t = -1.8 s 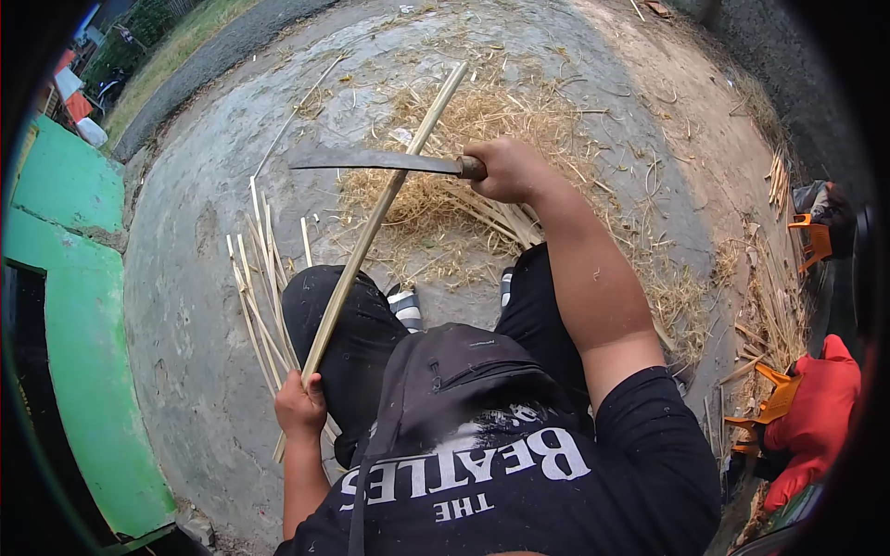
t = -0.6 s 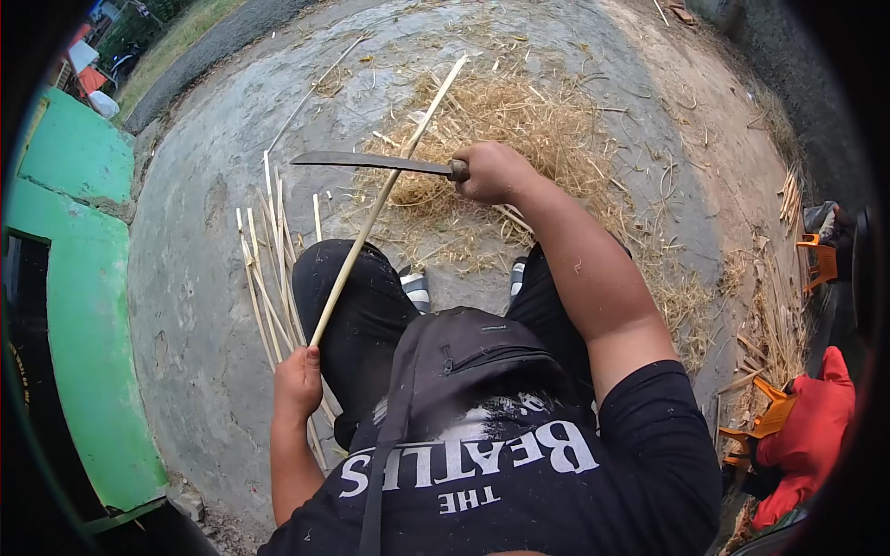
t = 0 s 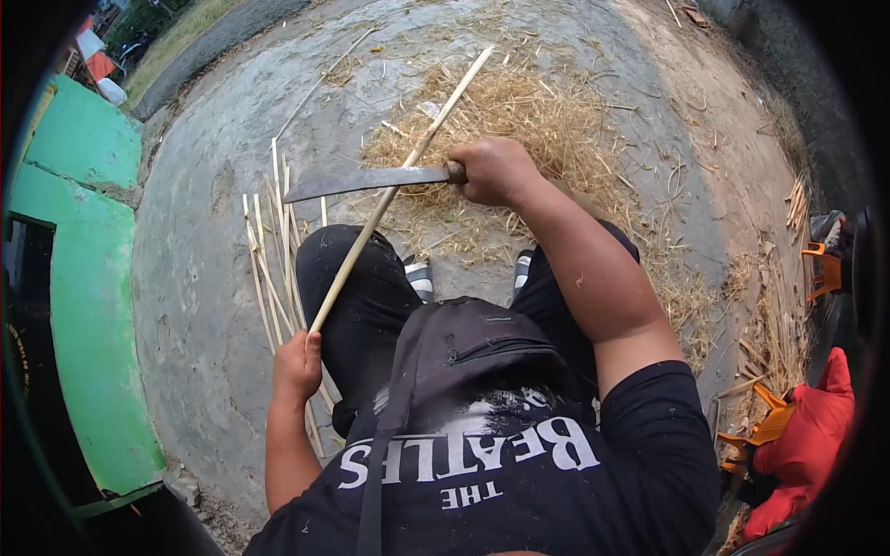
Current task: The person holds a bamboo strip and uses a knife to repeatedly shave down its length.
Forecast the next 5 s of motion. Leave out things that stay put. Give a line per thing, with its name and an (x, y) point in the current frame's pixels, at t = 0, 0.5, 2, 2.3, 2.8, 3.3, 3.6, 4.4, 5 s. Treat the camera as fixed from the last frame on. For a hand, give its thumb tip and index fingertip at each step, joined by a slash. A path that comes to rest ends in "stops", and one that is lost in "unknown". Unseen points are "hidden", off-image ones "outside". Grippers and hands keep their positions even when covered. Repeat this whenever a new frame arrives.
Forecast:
long knife with wooden handle: (381, 178) (429, 102) (383, 158) (403, 96) (398, 131) (432, 102) (414, 126) (444, 83) (458, 54)
long bamboo strip: (378, 213) (377, 210) (373, 194) (371, 191) (364, 205) (359, 233) (367, 226) stops
left hand: (316, 329)/(309, 351) (320, 328)/(311, 349) (316, 331)/(312, 349) (316, 331)/(315, 350) (313, 341)/(309, 361) (302, 359)/(301, 379) (308, 357)/(302, 375) stops
right hand: (465, 174)/(463, 169) (488, 147)/(484, 144) (465, 175)/(470, 147) (472, 137)/(484, 118) (474, 148)/(486, 125) (482, 133)/(500, 132) (483, 144)/(492, 135) (505, 120)/(512, 111) (507, 101)/(519, 97)

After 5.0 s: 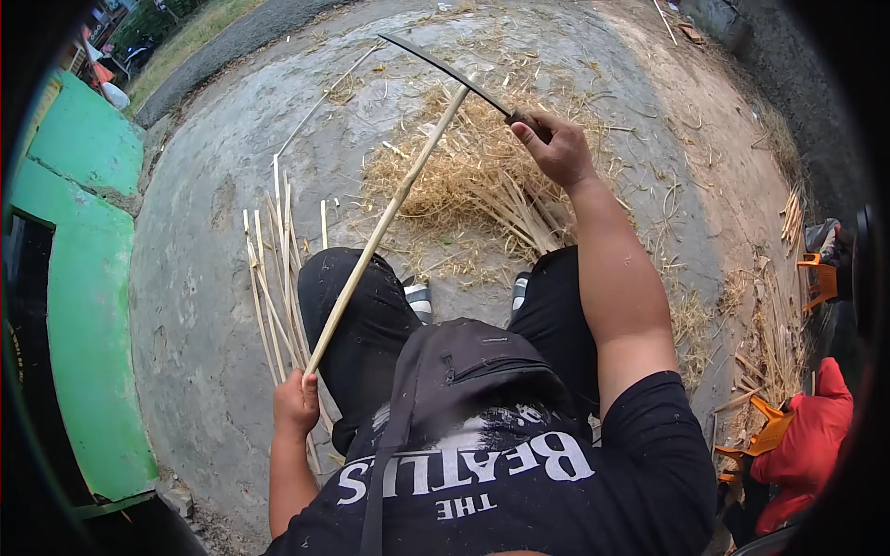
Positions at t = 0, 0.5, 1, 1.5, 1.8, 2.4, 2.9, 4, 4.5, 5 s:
long knife with wooden handle: (463, 81) (393, 142) (379, 182) (370, 177) (375, 173) (371, 204) (377, 181) (386, 200) (404, 145) (399, 156)
left hand: (314, 374)/(305, 389) (312, 375)/(309, 392) (311, 372)/(309, 391) (307, 370)/(305, 388) (309, 368)/(306, 386) (313, 366)/(310, 384) (320, 370)/(311, 387) (322, 386)/(315, 405) stops
right hand: (510, 129)/(521, 124) (459, 178)/(480, 165) (461, 188)/(468, 182) (449, 189)/(457, 185) (455, 186)/(461, 182) (454, 186)/(459, 186) (460, 181)/(464, 179) (469, 191)/(472, 185) (484, 163)/(488, 162) (482, 164)/(486, 163)

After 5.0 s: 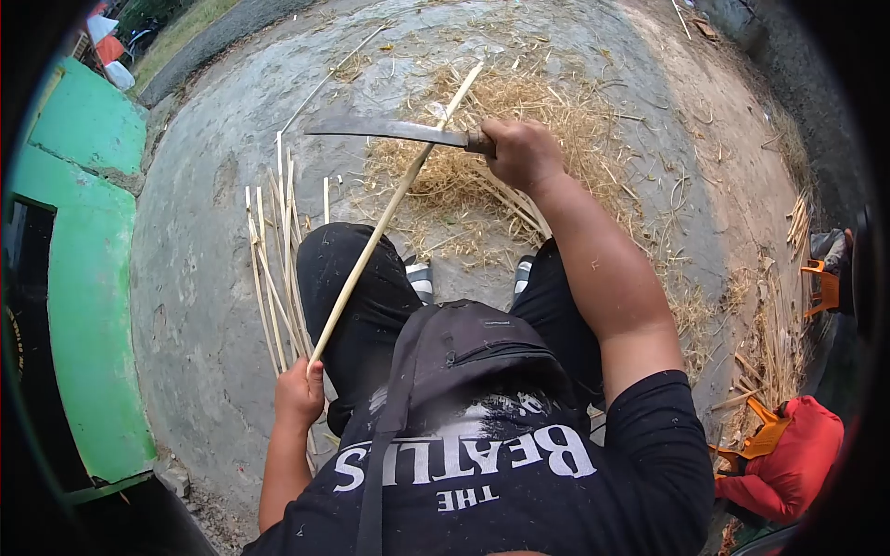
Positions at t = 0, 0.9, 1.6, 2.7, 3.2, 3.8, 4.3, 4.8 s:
long knife with wooden handle: (403, 131) (398, 146) (468, 63) (533, 55) (522, 47) (407, 113) (390, 134) (415, 110)
right hand: (488, 142)/(493, 141) (489, 135)/(494, 135) (527, 109)/(532, 111) (554, 118)/(562, 113) (536, 106)/(541, 98) (487, 150)/(489, 145) (479, 158)/(483, 154) (486, 152)/(490, 148)

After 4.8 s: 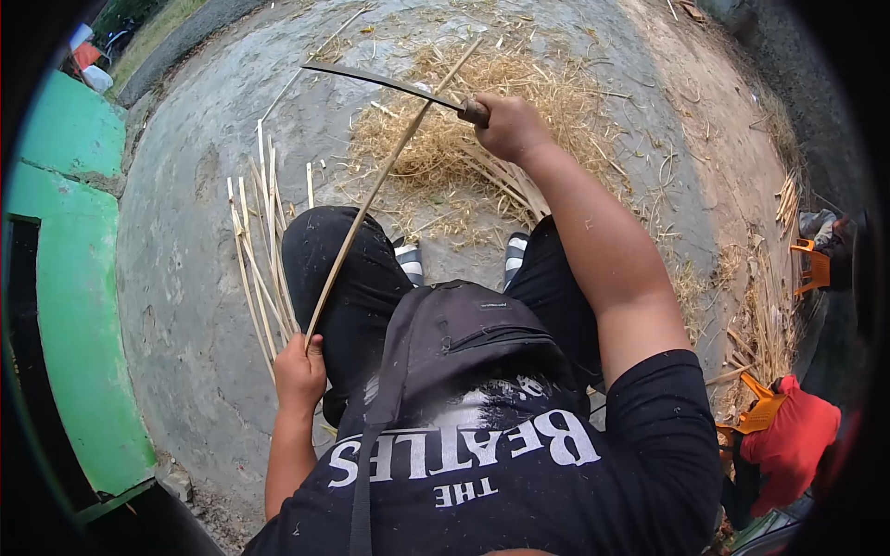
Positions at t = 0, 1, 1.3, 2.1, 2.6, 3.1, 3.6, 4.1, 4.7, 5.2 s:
long knife with wooden handle: (400, 86) (434, 58) (418, 61) (521, 20) (361, 166) (366, 133) (385, 117) (400, 100) (357, 173) (377, 124)
long bamboo strip: (362, 213) (361, 204) (365, 202) (371, 199) (364, 194) (361, 207) (362, 210) (364, 213) (359, 200) (360, 198)
right hand: (476, 127)/(479, 123) (502, 99)/(506, 98) (498, 92)/(504, 92) (542, 89)/(548, 85) (455, 155)/(457, 147) (453, 146)/(457, 141) (464, 133)/(468, 131) (477, 124)/(478, 121) (445, 149)/(449, 145) (466, 122)/(473, 123)

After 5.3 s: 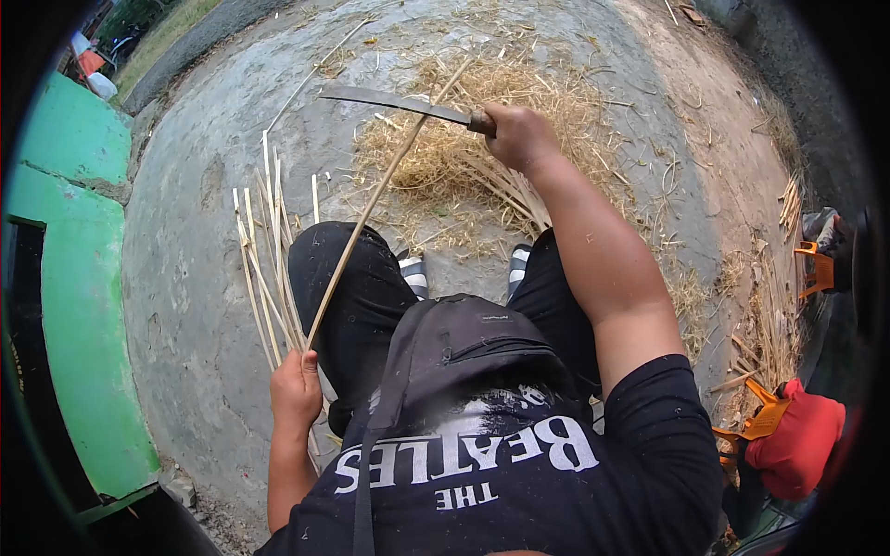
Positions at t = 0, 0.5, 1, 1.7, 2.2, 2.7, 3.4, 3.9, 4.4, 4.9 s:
long knife with wooden handle: (412, 104) (409, 116) (428, 76) (375, 144) (366, 171) (355, 191) (377, 140) (346, 200) (377, 123) (408, 107)
long bamboo strip: (359, 227) (350, 244) (331, 243) (361, 211) (374, 225) (374, 214) (369, 219) (362, 209) (365, 205) (368, 214)
left hand: (313, 350)/(305, 370) (303, 369)/(297, 388) (288, 382)/(286, 401) (318, 317)/(315, 346) stops
right hand: (488, 130)/(490, 129) (484, 138)/(488, 134) (498, 115)/(502, 116) (454, 168)/(454, 161) (449, 183)/(448, 175) (443, 179)/(445, 174) (454, 168)/(455, 160) (435, 187)/(437, 180) (455, 151)/(456, 148) (475, 145)/(476, 138)

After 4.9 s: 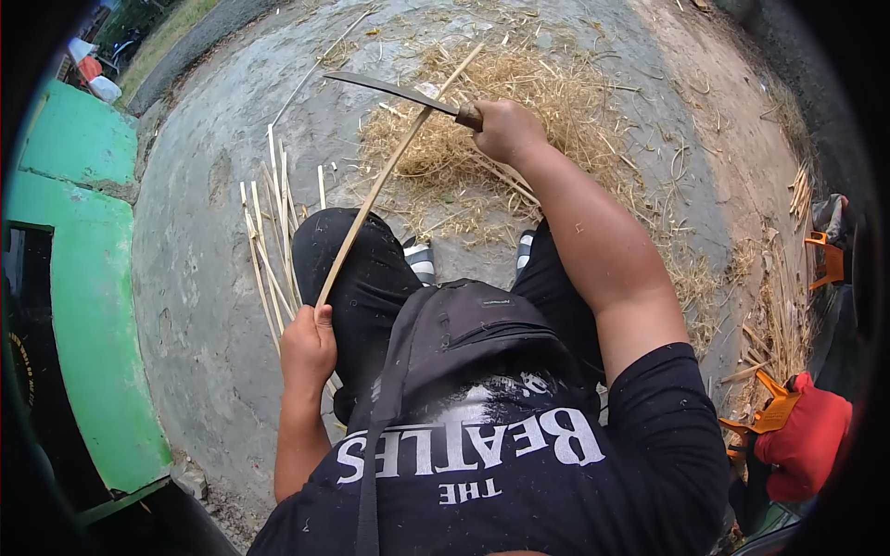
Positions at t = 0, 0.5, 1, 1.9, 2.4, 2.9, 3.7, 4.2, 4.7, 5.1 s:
long knife with wooden handle: (407, 93) (394, 122) (384, 138) (362, 136) (351, 176) (401, 101) (383, 114) (368, 131) (379, 114) (366, 146)
long bamboo strip: (370, 200) (374, 207) (373, 206) (376, 188) (375, 189) (374, 196) (368, 194) (371, 190) (379, 181) (376, 189)
right hand: (476, 129)/(477, 122) (469, 142)/(469, 134) (459, 151)/(464, 140) (442, 161)/(451, 150) (441, 169)/(441, 161) (466, 142)/(466, 134) (460, 149)/(457, 142) (458, 159)/(455, 150) (469, 149)/(467, 138) (456, 167)/(453, 158)

